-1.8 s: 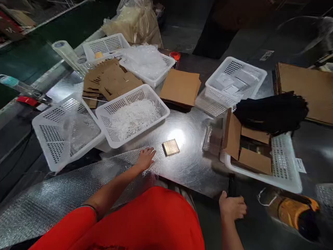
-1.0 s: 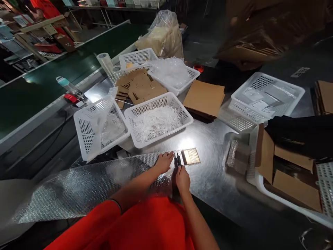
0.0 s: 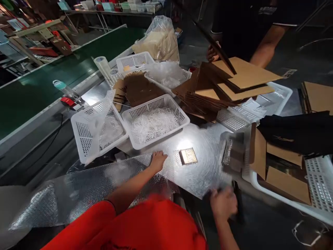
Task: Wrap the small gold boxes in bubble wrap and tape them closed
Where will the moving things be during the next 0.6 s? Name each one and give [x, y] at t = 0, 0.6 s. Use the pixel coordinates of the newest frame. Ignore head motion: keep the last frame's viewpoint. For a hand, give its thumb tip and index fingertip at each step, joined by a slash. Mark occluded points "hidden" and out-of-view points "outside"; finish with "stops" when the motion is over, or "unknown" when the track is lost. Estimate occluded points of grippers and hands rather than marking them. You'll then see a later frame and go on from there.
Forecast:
bubble wrap strip: [94, 187] [106, 191]
left hand: [160, 162]/[164, 157] [176, 158]/[173, 156]
right hand: [216, 187]/[224, 185] [191, 160]/[190, 158]

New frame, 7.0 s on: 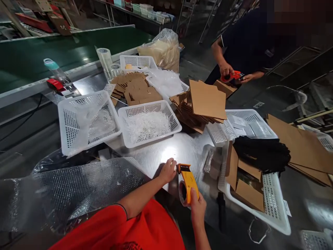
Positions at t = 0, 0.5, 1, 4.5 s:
small gold box: [174, 167] [175, 167] hidden [183, 155]
yellow tape dispenser: [187, 185] [186, 183] [184, 192] [190, 177]
right hand: [192, 186]/[189, 191] [190, 184]/[186, 191] [187, 196]/[182, 202] [193, 175]/[188, 181]

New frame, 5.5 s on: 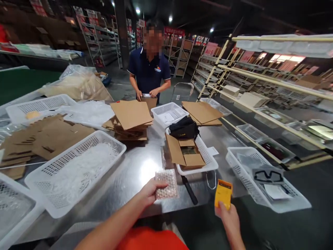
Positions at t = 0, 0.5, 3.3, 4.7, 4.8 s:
small gold box: [166, 184] [172, 185] hidden [164, 156] [164, 156]
yellow tape dispenser: [223, 196] [224, 179] stops
bubble wrap strip: [78, 233] [78, 233] outside [121, 199] [121, 202]
left hand: [168, 185]/[169, 179] [174, 182]/[169, 177] [107, 214]/[104, 213] [164, 195]/[167, 187] [157, 193]/[159, 187]
right hand: [222, 199]/[221, 202] [214, 170]/[212, 171] unknown

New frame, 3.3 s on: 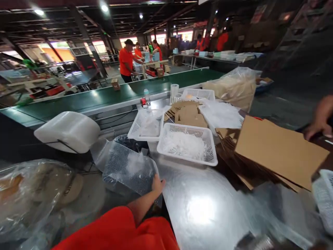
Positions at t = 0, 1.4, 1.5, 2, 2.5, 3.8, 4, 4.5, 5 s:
bubble wrap strip: [127, 167] [175, 188] [172, 188] [173, 185] stops
left hand: [163, 179]/[162, 176] outside [196, 242]/[204, 244] [179, 211]/[183, 203] [173, 210]/[180, 202] [172, 211]/[181, 203] [172, 211]/[181, 203] [171, 211]/[181, 204] [173, 215]/[183, 204]

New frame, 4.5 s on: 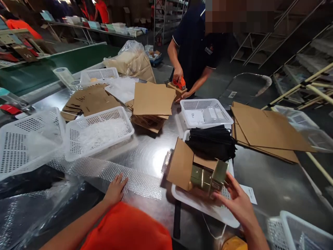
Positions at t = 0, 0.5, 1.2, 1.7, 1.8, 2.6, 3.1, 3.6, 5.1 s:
bubble wrap strip: [114, 174] [114, 171] [105, 170] [107, 170] [108, 170] stops
small gold box: [216, 185] [179, 173] [162, 175] [161, 170] [153, 163] [150, 161] [143, 183] [142, 186] [140, 185]
small gold box: [221, 171] [168, 201] [136, 185] [137, 182] [135, 177] [139, 149] stops
left hand: [121, 191]/[128, 177] [122, 192]/[129, 177] [123, 195]/[130, 176] [124, 196]/[130, 176] [124, 196]/[131, 176] [120, 195]/[129, 177] [119, 192]/[128, 179] [117, 195]/[128, 179] [135, 182]/[134, 182]
right hand: [214, 187]/[218, 171] [186, 192]/[166, 181] [145, 185]/[154, 175] [145, 178]/[152, 173] [141, 172]/[150, 164] [151, 167]/[155, 157] [145, 193]/[144, 185] [144, 196]/[142, 188] [161, 193]/[161, 195]

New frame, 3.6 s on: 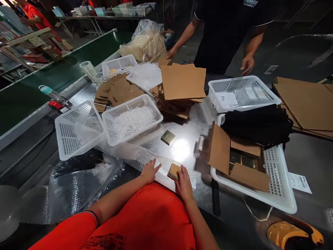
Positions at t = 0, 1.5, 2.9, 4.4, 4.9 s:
bubble wrap strip: [143, 158] [143, 158] [137, 158] [126, 155] [109, 173]
small gold box: [174, 172] [173, 170] [179, 175] [165, 168] [176, 171]
left hand: [153, 177]/[160, 164] [168, 168]/[166, 167] [173, 171]/[173, 172] [163, 165]/[164, 164] [168, 169]/[169, 169]
right hand: [178, 180]/[175, 173] [194, 178]/[195, 180] [180, 171]/[183, 175] unknown

